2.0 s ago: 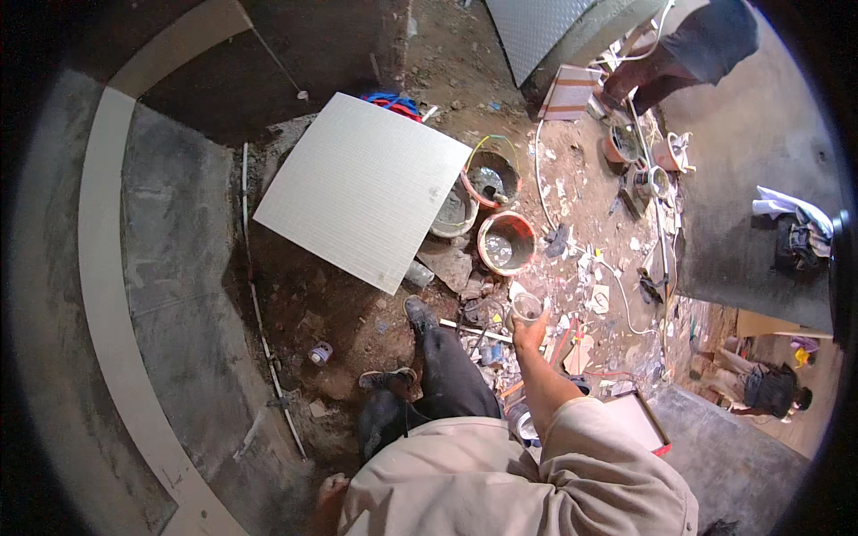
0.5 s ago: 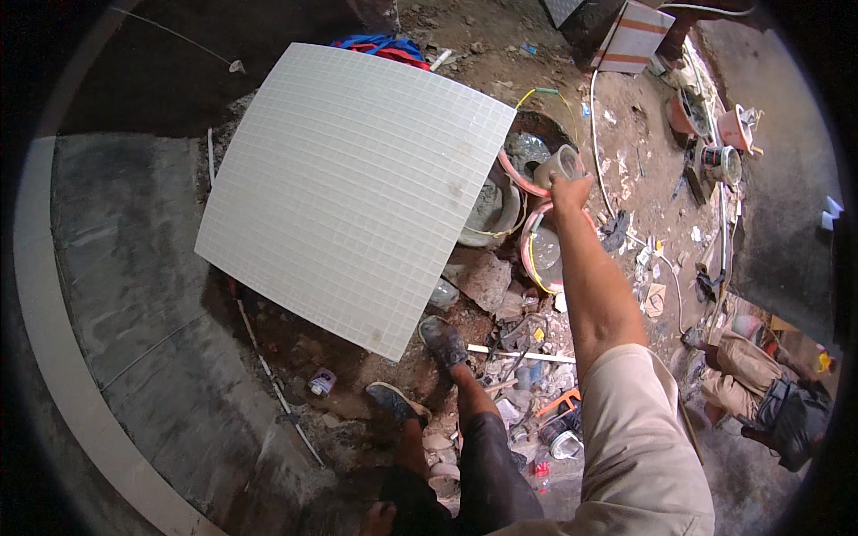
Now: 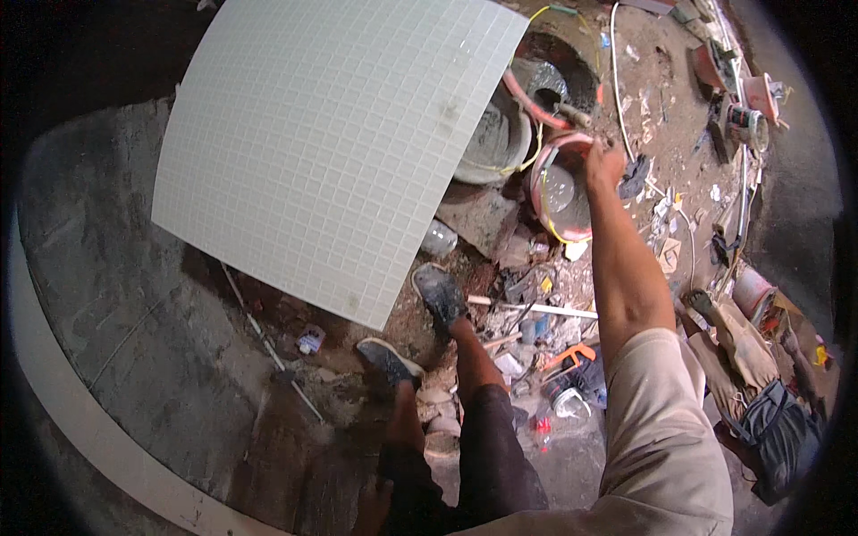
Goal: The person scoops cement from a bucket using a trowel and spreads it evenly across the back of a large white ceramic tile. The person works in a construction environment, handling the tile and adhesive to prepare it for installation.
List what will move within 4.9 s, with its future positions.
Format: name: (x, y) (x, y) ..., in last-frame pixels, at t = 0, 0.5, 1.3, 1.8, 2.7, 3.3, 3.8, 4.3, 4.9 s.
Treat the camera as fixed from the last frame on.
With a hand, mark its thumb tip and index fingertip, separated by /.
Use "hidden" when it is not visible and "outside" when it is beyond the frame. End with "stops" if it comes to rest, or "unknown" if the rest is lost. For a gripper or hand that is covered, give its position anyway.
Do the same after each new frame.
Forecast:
pointed trowel with wooden handle: (564, 110) (564, 110) (564, 255) (599, 362) (377, 478) (361, 447) (362, 435) (357, 443) (384, 401)
mortar bucket with yellow handle: (755, 291) (755, 291) (755, 291) (755, 291) (755, 291) (587, 288) (443, 380) (345, 338) (353, 329)
left hand: (397, 484)/(382, 479) (387, 476)/(366, 465) (369, 461)/(350, 443) (357, 460)/(340, 439) (379, 478)/(376, 470) (384, 470)/(374, 467) (385, 459)/(372, 454) (379, 459)/(372, 455) (410, 431)/(408, 419)
right hand: (592, 145)/(605, 147) (586, 149)/(613, 148) (522, 320)/(514, 297) (563, 392)/(576, 377) (608, 274)/(610, 273) (633, 316)/(628, 319) (494, 401)/(502, 405) (387, 346)/(393, 351) (420, 415)/(426, 405)

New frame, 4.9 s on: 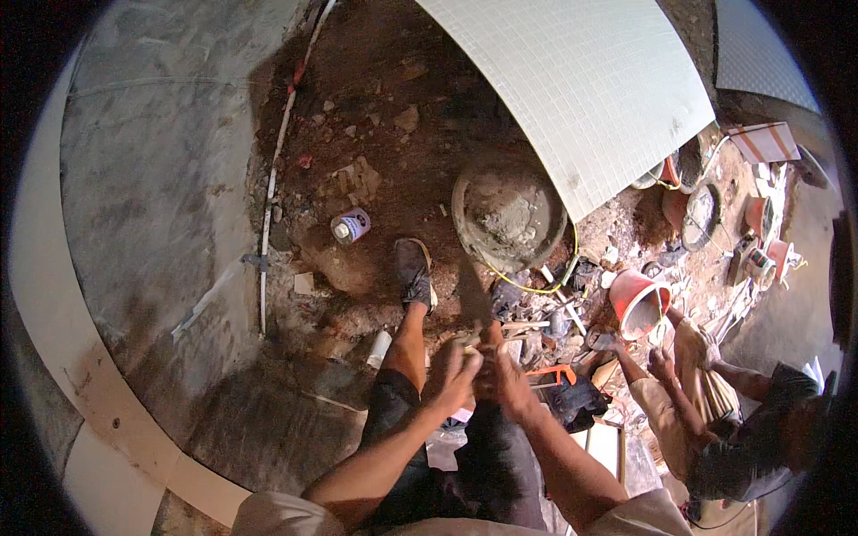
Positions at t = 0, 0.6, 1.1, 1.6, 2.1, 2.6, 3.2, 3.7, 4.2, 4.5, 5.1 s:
pointed trowel with wooden handle: (473, 311) (528, 223) (535, 221) (518, 224) (508, 217) (547, 227) (521, 260) (519, 233) (502, 248) (523, 255) (524, 230)
left hand: (474, 360)/(471, 346) (426, 411)/(402, 384) (426, 404)/(403, 386) (421, 406)/(400, 384) (422, 404)/(401, 382) (421, 405)/(399, 385) stops
right hand: (512, 340)/(499, 338) (538, 254)/(538, 255) (548, 266)/(549, 264) (522, 263)/(525, 264) (514, 242)/(515, 238) (560, 260)/(564, 259) (544, 258)/(533, 255) (523, 279)/(525, 264) (509, 259)/(517, 255) (536, 263)/(541, 262) (531, 262)/(535, 253)

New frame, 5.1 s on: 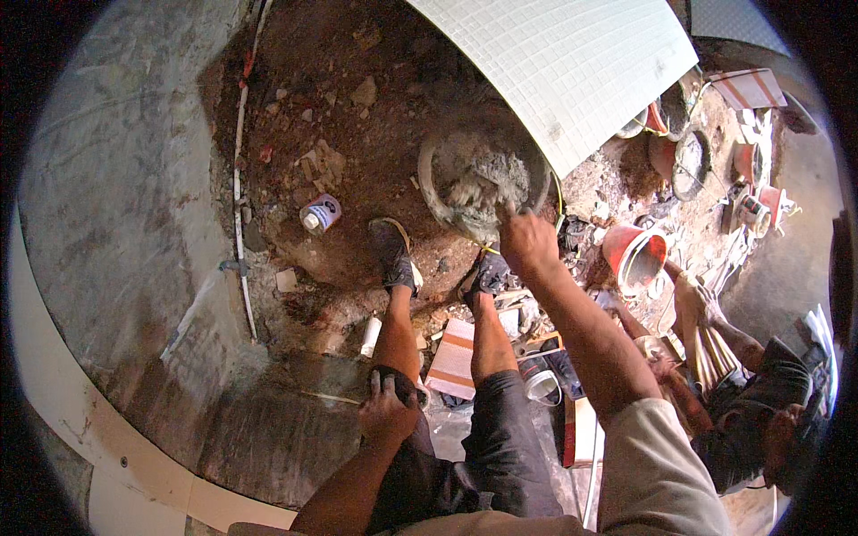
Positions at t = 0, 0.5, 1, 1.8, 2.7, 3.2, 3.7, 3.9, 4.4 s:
pointed trowel with wooden handle: (495, 194) (481, 216) (486, 224) (486, 192) (506, 194) (508, 193) (482, 216) (488, 219) (492, 191)
right hand: (508, 227)/(511, 217) (492, 222)/(496, 215) (506, 215)/(496, 226) (494, 223)/(496, 219) (522, 240)/(521, 215) (515, 233)/(514, 217) (488, 225)/(486, 222) (496, 220)/(483, 222) (499, 220)/(503, 218)

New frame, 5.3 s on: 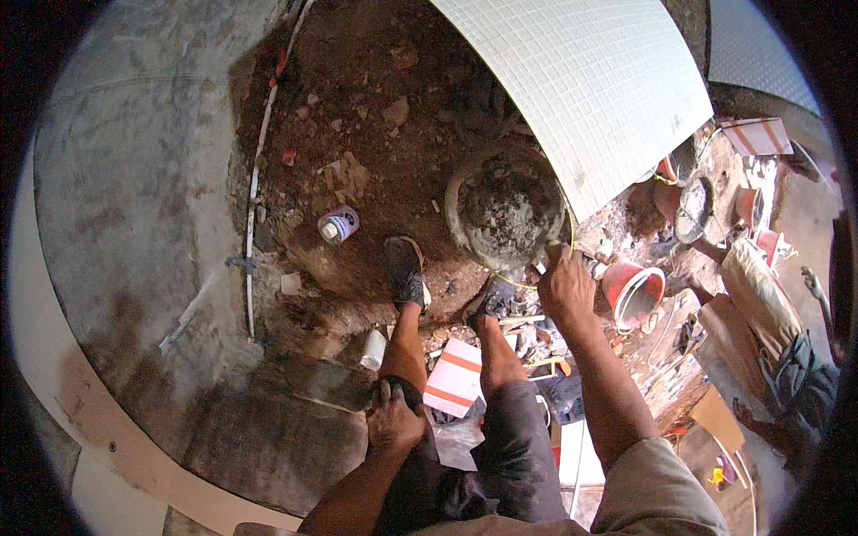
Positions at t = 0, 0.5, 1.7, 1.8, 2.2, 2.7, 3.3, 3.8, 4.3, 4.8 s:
pointed trowel with wooden handle: (547, 239) (486, 237) (492, 237) (493, 244) (505, 243) (574, 256) (622, 116) (656, 131) (635, 168) (638, 101)
left hand: (419, 407)/(393, 386) (412, 408)/(389, 384) (414, 407)/(388, 382) (414, 406)/(388, 381) (417, 405)/(391, 382) (433, 398)/(406, 374) (419, 385)/(398, 362) (418, 381)/(397, 359) (461, 333)/(442, 318) (529, 152)/(512, 138)
right hand: (551, 262)/(558, 244) (496, 243)/(503, 243) (503, 248)/(507, 244) (500, 251)/(504, 248) (521, 260)/(519, 266) (601, 301)/(585, 297) (606, 159)/(620, 163) (664, 179)/(660, 185) (662, 214)/(655, 223) (665, 133)/(661, 156)

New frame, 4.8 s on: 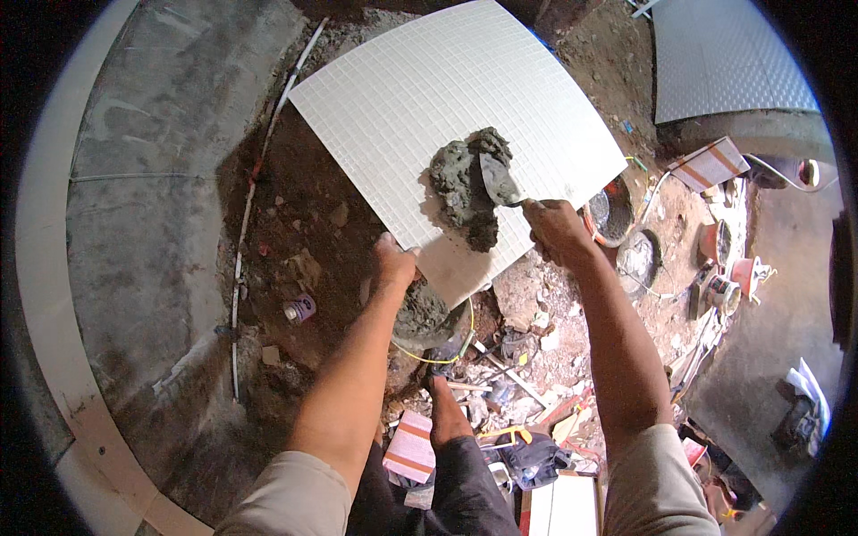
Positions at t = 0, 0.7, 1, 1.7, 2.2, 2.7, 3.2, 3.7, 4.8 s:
pointed trowel with wooden handle: (501, 185) (510, 224) (495, 238) (496, 189) (430, 207) (509, 181) (539, 207) (469, 274) (512, 190)
right hand: (531, 208)/(535, 231) (541, 254)/(543, 249) (517, 276)/(512, 293) (509, 228)/(521, 218) (467, 219)/(475, 229) (531, 207)/(530, 230) (557, 233)/(563, 242) (501, 309)/(503, 302) (537, 219)/(533, 243)

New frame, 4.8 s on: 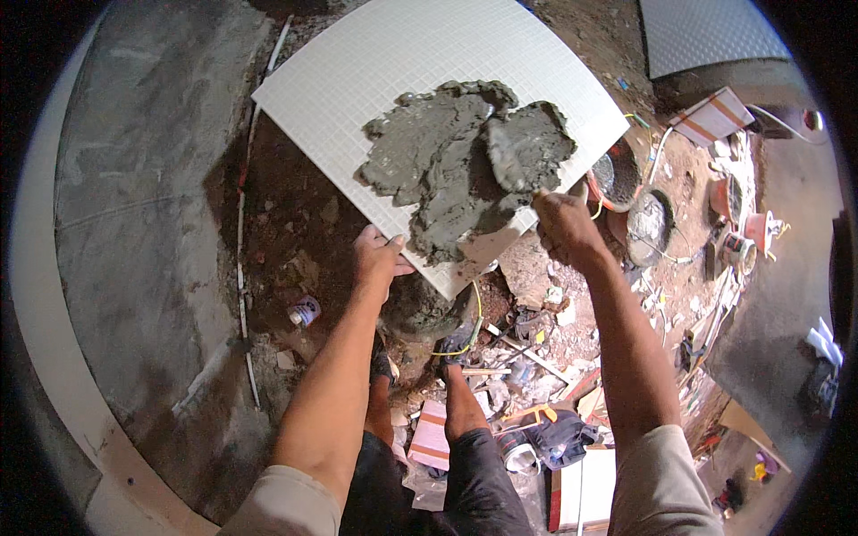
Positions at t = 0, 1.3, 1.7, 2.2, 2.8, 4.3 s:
pointed trowel with wooden handle: (508, 163) (466, 233) (578, 125) (583, 142) (473, 304) (414, 331)
left hand: (403, 238)/(398, 229) (402, 235)/(399, 231) (393, 239)/(385, 234) (397, 234)/(395, 232) (375, 270)/(371, 263) (346, 465)/(339, 461)
right hand: (540, 192)/(539, 218) (509, 281)/(517, 267) (594, 148)/(601, 156) (595, 183)/(598, 199) (466, 330)/(472, 324) (445, 364)/(447, 354)

